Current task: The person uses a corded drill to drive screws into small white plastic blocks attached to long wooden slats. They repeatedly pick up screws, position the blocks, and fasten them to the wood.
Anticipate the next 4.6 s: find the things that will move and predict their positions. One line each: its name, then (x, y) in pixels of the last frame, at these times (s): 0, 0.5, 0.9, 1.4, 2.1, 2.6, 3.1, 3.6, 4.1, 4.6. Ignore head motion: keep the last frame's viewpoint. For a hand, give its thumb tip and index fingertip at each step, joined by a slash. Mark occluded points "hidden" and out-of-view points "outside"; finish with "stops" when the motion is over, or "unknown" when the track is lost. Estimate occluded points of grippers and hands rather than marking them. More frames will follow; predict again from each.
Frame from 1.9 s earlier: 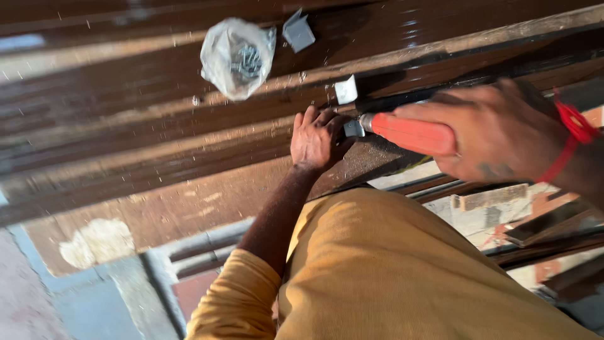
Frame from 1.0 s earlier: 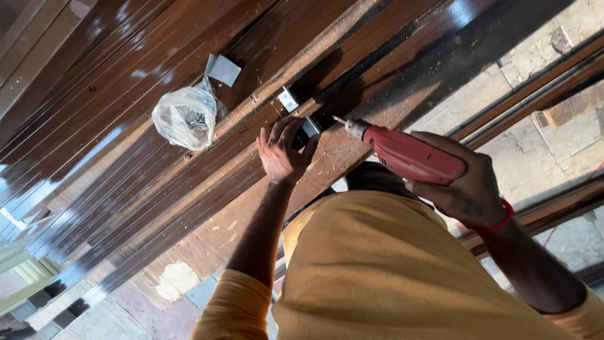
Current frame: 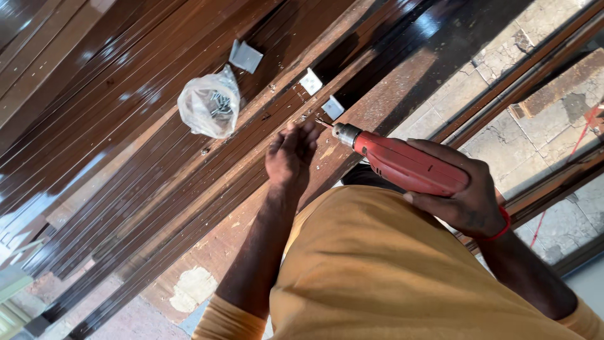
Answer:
red corded drill: (408, 164) (419, 175) (431, 174) (412, 148) (400, 132) (381, 137) (379, 135) (374, 133) (371, 122) (423, 152)
long brown slat: (250, 179) (250, 179) (250, 179) (278, 171) (281, 171) (282, 175) (285, 182) (285, 181) (278, 175) (255, 177)
small metal screw: (308, 117) (306, 127) (316, 131) (333, 118) (328, 115) (322, 113) (324, 111) (324, 109) hidden hidden
left hand: (288, 128)/(298, 128) (297, 122)/(309, 124) (306, 122)/(322, 131) (318, 129)/(318, 121) (321, 132)/(319, 109) (322, 136)/(320, 113) (330, 136)/(325, 121) (330, 142)/(326, 120) (320, 136)/(323, 114) (229, 109)/(225, 103)
right hand: (410, 198)/(413, 144) (425, 209)/(425, 152) (433, 211)/(434, 151) (420, 177)/(412, 121) (416, 162)/(397, 107) (399, 171)/(365, 113) (402, 161)/(365, 110) (399, 154)/(358, 112) (393, 131)/(360, 103) (423, 181)/(412, 127)

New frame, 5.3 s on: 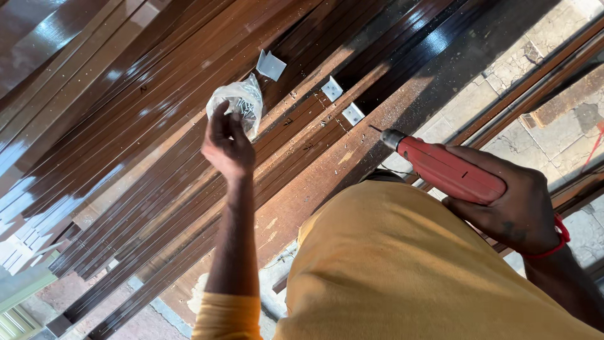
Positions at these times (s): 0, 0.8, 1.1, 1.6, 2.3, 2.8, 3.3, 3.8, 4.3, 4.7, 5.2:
red corded drill: (448, 169) (442, 176) (440, 166) (420, 150) (406, 147) (420, 152) (407, 135) (407, 138) (401, 152) (394, 148) (388, 151)
long brown slat: (278, 177) (278, 177) (278, 177) (279, 187) (280, 189) (282, 188) (282, 188) (279, 191) (281, 191) (284, 195) (287, 197)
small metal screw: hidden (325, 127) (336, 118) (352, 116) (348, 113) (360, 116) (353, 112) (351, 111) (351, 120) hidden hidden
left hand: (231, 111)/(229, 106) (316, 125)/(327, 126) (339, 146)/(323, 130) (322, 154)/(321, 130) (324, 149)/(325, 133) (327, 157)/(325, 137) (324, 149)/(321, 135) (324, 151)/(324, 135) (324, 146)/(324, 132) (325, 151)/(326, 136) (328, 151)/(328, 136)
right hand: (446, 203)/(455, 150) (446, 213)/(446, 154) (441, 201)/(445, 142) (427, 181)/(423, 127) (421, 180)/(400, 123) (438, 184)/(406, 138) (425, 158)/(389, 125) (422, 170)/(405, 116) (420, 172)/(394, 129) (407, 171)/(384, 126) (400, 176)/(377, 127)

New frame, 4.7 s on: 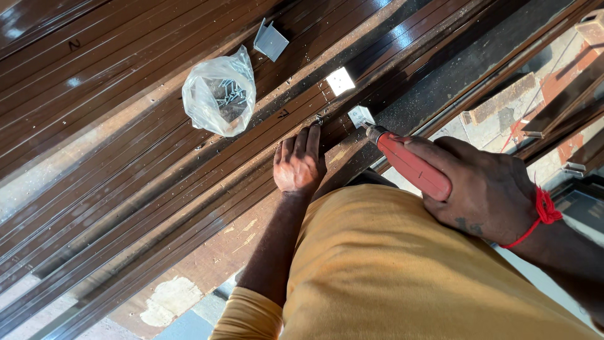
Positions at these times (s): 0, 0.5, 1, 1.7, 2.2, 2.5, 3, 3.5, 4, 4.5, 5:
red corded drill: (413, 165) (407, 167) (413, 160) (408, 156) (412, 147) (410, 147) (538, 75) outside outside outside outside
long brown slat: (260, 189) (261, 190) (367, 81) (302, 124) (239, 170) (247, 181) (262, 147) (245, 131) stops
long brown slat: (242, 150) (242, 150) (365, 49) (295, 107) (227, 156) (235, 162) (250, 127) (229, 111) stops
small white angle bracket: (261, 35) (261, 35) (261, 35) (261, 35) (261, 35) (261, 35) (261, 35) (252, 35) outside outside outside
small white angle bracket: (272, 42) (272, 42) (272, 42) (272, 42) (272, 42) (272, 42) (272, 42) (266, 37) outside outside outside
left hand: (311, 144)/(313, 127) (313, 144)/(314, 127) (293, 121)/(286, 87) (226, 193)/(185, 168) (127, 287)/(69, 255) (173, 272)/(88, 246) (373, 115)/(363, 71) (264, 57)/(234, 52) outside (463, 23)/(451, 12) (290, 65)/(255, 65)
right hand: (422, 191)/(407, 141) (414, 194)/(400, 141) (416, 193)/(406, 141) (414, 181)/(405, 134) (414, 175)/(407, 127) (413, 172)/(407, 128) (527, 105)/(516, 61) outside outside outside outside

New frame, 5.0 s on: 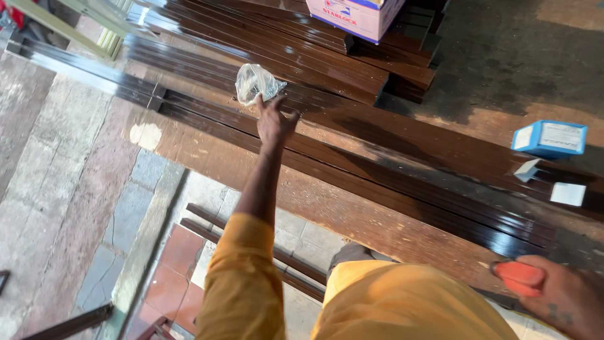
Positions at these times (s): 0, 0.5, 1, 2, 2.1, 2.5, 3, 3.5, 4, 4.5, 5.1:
red corded drill: (519, 278) (505, 277) (523, 293) outside outside outside outside outside outside outside outside
clear plastic bag of screws: (257, 84) (349, 115) (414, 132) (424, 145) stops
small white angle bracket: (527, 170) (527, 170) (527, 170) (527, 170) (527, 170) (527, 170) (527, 170) (527, 170) (493, 249) (512, 245) (494, 240)
small metal screw: hidden hidden hidden hidden (459, 222) (485, 238) (494, 253) (595, 245) (595, 249) (584, 244) (577, 245)
left hand: (298, 114)/(287, 97) (396, 147)/(385, 113) (414, 133)/(409, 116) (429, 198)/(433, 200) (448, 211)/(455, 218) (473, 225)/(480, 240) (490, 241)/(488, 250) (517, 176)/(501, 158) (481, 234)/(477, 227) (506, 247)/(490, 219) (478, 248)/(484, 221)
right hand: (521, 297)/(512, 267) (502, 295)/(506, 267) (526, 315)/(521, 276) outside/(594, 321) outside outside outside outside outside outside outside

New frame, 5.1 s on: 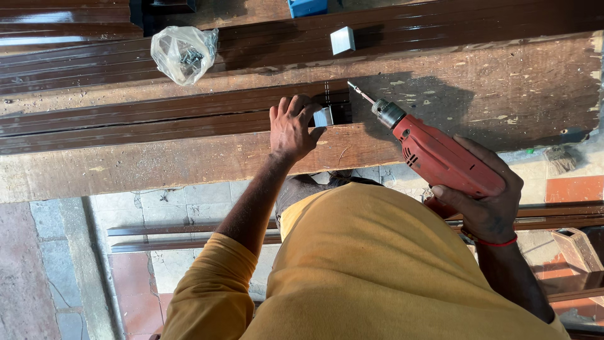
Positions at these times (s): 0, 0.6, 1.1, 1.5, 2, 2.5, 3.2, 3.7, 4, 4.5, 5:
red corded drill: (444, 158) (444, 158) (445, 155) (443, 156) (468, 148) (434, 139) (407, 128) (392, 133) (387, 128) (381, 120) (376, 123)
long brown slat: (175, 130) (175, 130) (177, 133) (181, 131) (195, 132) (197, 129) (206, 126) (205, 120) (201, 119) (183, 113) (171, 103)
small white angle bracket: (324, 117) (337, 116) (337, 116) (342, 115) (350, 116) (354, 117) (356, 119) (346, 119) stops
small metal screw: (352, 85) (353, 85) (352, 84) (348, 90) (358, 105) (344, 114) (336, 110) (334, 110) hidden hidden hidden
left hand: (323, 131)/(315, 104) (330, 131)/(317, 91) (311, 129)/(313, 105) (341, 128)/(332, 95) (352, 131)/(344, 100) (355, 132)/(348, 103) (353, 132)/(349, 107) (344, 132)/(342, 108) (346, 133)/(342, 107) stops
right hand: (436, 189)/(460, 143) (435, 189)/(459, 142) (436, 188)/(461, 140) (436, 189)/(458, 140) (467, 185)/(472, 127) (439, 175)/(442, 117) (419, 160)/(406, 103) (405, 161)/(392, 108) (400, 152)/(384, 106) (409, 144)/(375, 104) (412, 140)/(371, 108)

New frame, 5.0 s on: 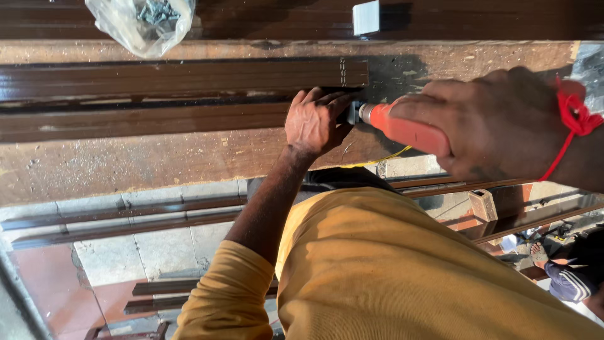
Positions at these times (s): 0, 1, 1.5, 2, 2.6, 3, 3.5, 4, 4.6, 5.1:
red corded drill: (410, 129) (445, 159) (429, 159) (427, 156) (427, 161) (428, 163) (446, 196) (440, 199) (453, 178) (436, 168)
long brown slat: (181, 119) (192, 156) (236, 226) (236, 226) (236, 226) (236, 226) (236, 226) (236, 226) (188, 157) (184, 145)
small metal screw: hidden hidden hidden hidden hidden hidden (312, 126) (319, 135) (372, 129) (364, 127)
left hand: (349, 122)/(351, 95) (336, 123)/(328, 84) (334, 115)/(325, 83) (155, 12)/outside outside (159, 31)/(158, 23) (291, 124)/(308, 128) (304, 132)/(316, 135) (337, 126)/(333, 83) (340, 124)/(340, 88)
right hand: (452, 154)/(404, 110) (447, 192)/(449, 139) (432, 185)/(432, 139) (426, 187)/(429, 141) (435, 189)/(430, 143) (431, 189)/(429, 146) (443, 226)/(459, 173) (439, 232)/(452, 180) (455, 206)/(465, 156) (445, 195)/(442, 142)

